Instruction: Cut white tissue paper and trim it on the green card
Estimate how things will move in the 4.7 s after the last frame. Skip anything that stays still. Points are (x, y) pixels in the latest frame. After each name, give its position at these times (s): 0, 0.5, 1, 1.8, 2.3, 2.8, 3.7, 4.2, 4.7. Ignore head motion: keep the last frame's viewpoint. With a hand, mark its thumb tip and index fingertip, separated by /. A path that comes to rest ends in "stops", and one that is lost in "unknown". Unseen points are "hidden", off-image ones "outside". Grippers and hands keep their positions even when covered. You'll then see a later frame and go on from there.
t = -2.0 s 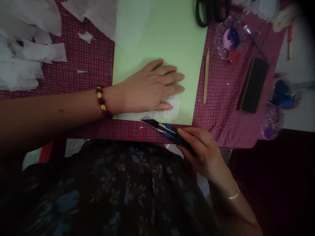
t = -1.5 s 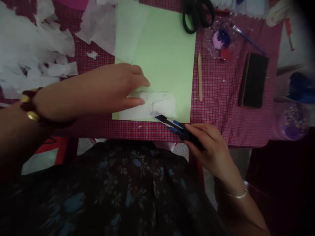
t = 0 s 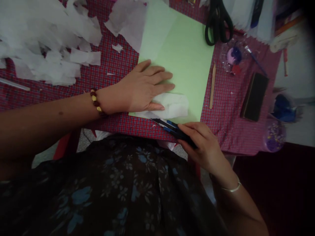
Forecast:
blue and black utility knife: (175, 130) (176, 129) (170, 123) (205, 124) (205, 119) (203, 117) (191, 70) (194, 75) (194, 75)
white tissue piece: (166, 106) (166, 106) (166, 104) (164, 108) (172, 100) outside hidden hidden hidden
white tissue strip: hidden hidden hidden hidden (167, 108) (167, 108) (167, 108) (177, 107) (184, 107)
left hand: (164, 107)/(174, 88) (164, 107)/(173, 89) (165, 108)/(173, 87) (163, 85)/(164, 82) (165, 86)/(154, 86) outside (124, 16)/outside (166, 119)/(170, 110) (176, 111)/(175, 107)
right hand: (181, 140)/(177, 125) (181, 137)/(178, 123) (173, 130)/(167, 116) (204, 137)/(209, 122) (208, 130)/(210, 115) (203, 130)/(207, 116) (199, 85)/(195, 73) (188, 104)/(185, 89) (191, 103)/(189, 94)

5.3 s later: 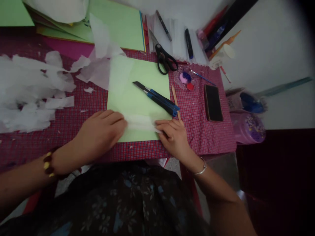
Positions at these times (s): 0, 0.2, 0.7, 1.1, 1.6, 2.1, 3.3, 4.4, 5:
blue and black utility knife: (158, 99) (158, 99) (158, 99) (158, 99) (158, 99) (158, 99) (154, 96) (171, 122) (168, 129)
white tissue strip: (141, 124) (137, 121) (135, 120) (135, 120) (135, 120) (140, 120) (143, 116) (126, 128) (132, 126)
left hand: (124, 129)/(124, 129) (118, 127)/(122, 126) unknown
right hand: (159, 130)/(156, 131) (160, 127)/(156, 127) (158, 122)/(160, 128) (158, 123)/(160, 129) (158, 123)/(156, 118) (158, 123)/(156, 115) (163, 110)/(159, 98) (180, 130)/(175, 117) (180, 134)/(170, 125)

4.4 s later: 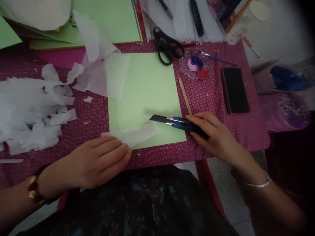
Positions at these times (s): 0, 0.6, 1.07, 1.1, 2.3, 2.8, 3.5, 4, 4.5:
blue and black utility knife: (180, 123) (178, 130) (178, 132) (178, 132) (180, 144) (176, 139) (177, 145) (177, 144) (171, 141)
white tissue strip: (131, 136) (136, 132) (144, 132) (146, 131) (146, 135) (145, 137) (136, 138) (137, 136) (136, 136)
left hand: (120, 158)/(130, 156) (122, 147)/(134, 146) (139, 150)/(150, 135) (141, 149)/(152, 134) (146, 145)/(156, 128) (147, 146)/(156, 129) (144, 137)/(156, 115) (149, 130)/(158, 115) (150, 130)/(156, 111)
right hand: (193, 131)/(185, 116) (193, 135)/(180, 126) (192, 136)/(177, 127) (192, 136)/(177, 127) (193, 153)/(181, 139) (188, 145)/(174, 133) (188, 152)/(177, 140) (188, 150)/(176, 138) (180, 147)/(170, 135)

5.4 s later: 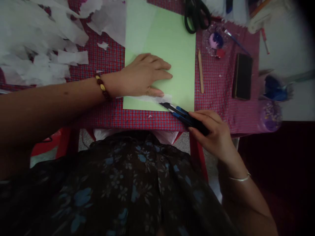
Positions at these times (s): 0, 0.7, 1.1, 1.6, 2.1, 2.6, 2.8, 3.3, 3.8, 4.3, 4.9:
blue and black utility knife: (184, 116) (175, 112) (176, 116) (180, 112) (181, 109) (179, 110) (180, 112) (182, 118) (175, 110) (175, 118) (173, 116)
white tissue strip: (146, 99) (147, 99) (146, 98) (147, 94) (152, 102) (152, 106) stops
left hand: (163, 93)/(171, 77) (162, 94)/(170, 78) (160, 93)/(167, 73) (127, 99)/(136, 100) (145, 126)/(142, 116) (161, 94)/(164, 79) (161, 96)/(165, 78) (160, 96)/(166, 78) (161, 96)/(165, 78) (161, 97)/(168, 80) (151, 102)/(159, 83)
right hand: (190, 127)/(187, 112) (182, 121)/(175, 108) (183, 125)/(177, 112) (188, 120)/(183, 107) (191, 114)/(183, 104) (189, 118)/(182, 106) (189, 121)/(181, 108) (190, 126)/(186, 114) (185, 116)/(175, 105) (184, 125)/(177, 114) (183, 124)/(176, 113)

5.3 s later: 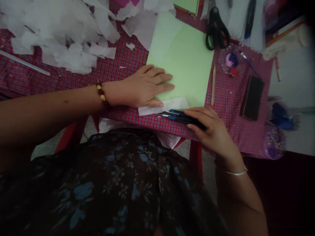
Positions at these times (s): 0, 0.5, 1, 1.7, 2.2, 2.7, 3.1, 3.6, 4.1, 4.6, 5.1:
blue and black utility knife: (180, 117) (181, 120) (183, 119) (174, 116) (173, 121) (174, 117) (171, 120) (207, 120) (207, 112) (203, 111) (208, 117)
white tissue strip: (163, 107) (162, 107) (163, 107) (162, 107) (164, 107) (164, 106) (163, 106) (161, 105) (164, 103) (171, 102) (142, 34)
left hand: (163, 104)/(175, 88) (162, 105)/(173, 87) (163, 106)/(174, 88) (164, 106)/(172, 88) (162, 108)/(172, 88) (163, 109)/(172, 88) (163, 107)/(173, 88) (162, 87)/(166, 80) (156, 107)/(154, 101) (170, 108)/(169, 96) (149, 30)/(137, 40)
right hand: (189, 124)/(182, 112) (189, 129)/(184, 117) (191, 129)/(186, 116) (182, 122)/(174, 111) (182, 130)/(175, 118) (181, 124)/(174, 113) (177, 126)/(169, 114) (208, 133)/(212, 120) (207, 124)/(211, 111) (203, 123)/(207, 112) (211, 127)/(214, 117)

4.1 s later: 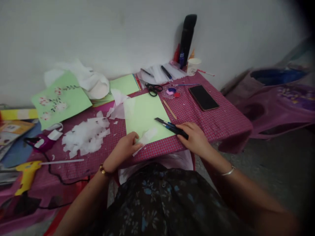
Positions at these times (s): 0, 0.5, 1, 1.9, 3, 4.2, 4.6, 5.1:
blue and black utility knife: (172, 128) (172, 128) (176, 130) (159, 118) (184, 112) (185, 114) stops
white tissue strip: (145, 139) (147, 136) (113, 124) (89, 119) hidden hidden hidden hidden
square white tissue sheet: (123, 109) (123, 109) (123, 109) (123, 109) (140, 124) (147, 133) (145, 131) (145, 129)
left hand: (142, 144)/(139, 141) (149, 140)/(146, 133) (114, 122)/(112, 126) (94, 107)/(95, 106) (135, 137)/(140, 139) (108, 108)/(104, 111) (101, 119)/(98, 110) (131, 148)/(136, 144)
right hand: (179, 134)/(174, 126) (179, 135)/(176, 127) (184, 134)/(179, 128) (166, 122)/(161, 117) (189, 119)/(188, 113) (160, 130)/(155, 129) (159, 129)/(154, 128) (162, 128)/(157, 124)

